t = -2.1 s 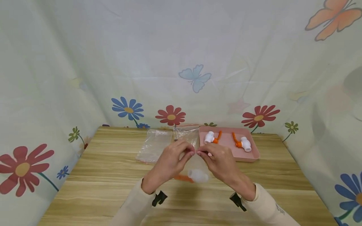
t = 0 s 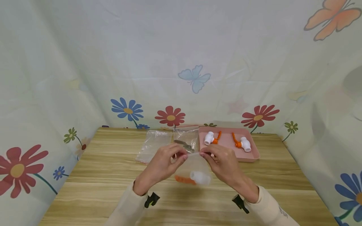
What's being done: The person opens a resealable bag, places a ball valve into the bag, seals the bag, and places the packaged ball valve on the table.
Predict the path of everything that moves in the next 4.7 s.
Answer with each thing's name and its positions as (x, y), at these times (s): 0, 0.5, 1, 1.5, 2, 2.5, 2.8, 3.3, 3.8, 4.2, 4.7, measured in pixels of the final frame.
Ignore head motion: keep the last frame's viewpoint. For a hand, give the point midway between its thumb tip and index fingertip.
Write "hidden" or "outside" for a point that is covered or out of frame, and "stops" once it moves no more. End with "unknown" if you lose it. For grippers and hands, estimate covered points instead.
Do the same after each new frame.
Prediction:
left hand: (190, 156) (189, 156) (192, 156) (191, 157) (188, 157) (186, 159) (183, 159) (179, 161) (174, 160) (172, 158) (179, 156)

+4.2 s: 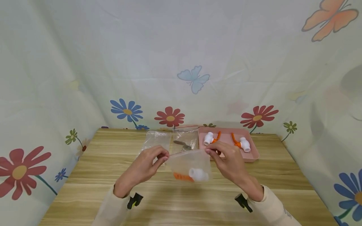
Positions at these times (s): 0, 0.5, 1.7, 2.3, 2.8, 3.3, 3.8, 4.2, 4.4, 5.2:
left hand: (172, 159) (179, 156) (183, 158) (184, 158) (184, 159) (183, 159) (180, 159) (178, 159) (178, 159) (174, 160)
right hand: (209, 151) (207, 151) (204, 153) (202, 154) (200, 156) (201, 155) (202, 153) (205, 152) stops

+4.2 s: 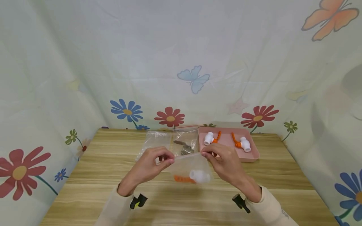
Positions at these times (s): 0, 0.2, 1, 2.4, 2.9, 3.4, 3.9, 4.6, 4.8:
clear resealable bag containing a white and orange ball valve: (191, 169) (191, 170) (189, 170) (191, 171) (192, 170) (189, 170) (188, 169) (188, 163) (188, 161)
left hand: (178, 160) (177, 160) (173, 161) (188, 157) (178, 161) (174, 155) (175, 153) (176, 142) (176, 140)
right hand: (204, 153) (204, 153) (206, 152) (201, 155) (206, 154) (212, 155) (211, 155) (207, 142) (206, 140)

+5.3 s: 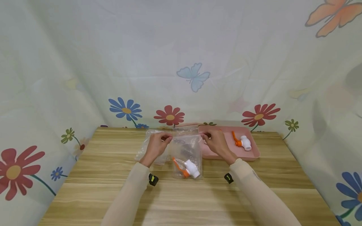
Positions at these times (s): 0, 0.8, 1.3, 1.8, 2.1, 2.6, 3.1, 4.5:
empty clear resealable bag: (144, 149) (144, 149) (144, 149) (144, 149) (144, 149) (144, 149) (144, 149) (159, 146)
left hand: (176, 136) (175, 135) (175, 133) (178, 136) (178, 140) (167, 147) (162, 154) (156, 157)
right hand: (204, 134) (203, 134) (202, 129) (203, 128) (202, 134) (199, 147) (193, 157) (189, 166)

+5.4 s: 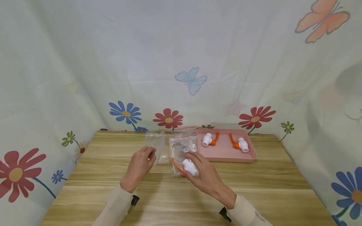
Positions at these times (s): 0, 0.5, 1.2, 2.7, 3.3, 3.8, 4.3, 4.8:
empty clear resealable bag: (157, 146) (169, 143) (184, 133) (189, 129) (192, 133) (194, 132) stops
left hand: (159, 152) (164, 149) (179, 147) (189, 155) (186, 155) (177, 151) stops
right hand: (187, 162) (183, 156) (185, 152) (195, 158) (201, 159) (208, 157) (209, 157) (204, 154)

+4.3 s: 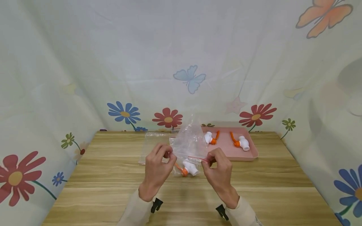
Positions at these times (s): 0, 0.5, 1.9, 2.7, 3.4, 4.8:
empty clear resealable bag: (189, 141) (186, 144) (184, 157) (178, 162) stops
right hand: (209, 157) (204, 154) (203, 151) (219, 128) (220, 127) (222, 138)

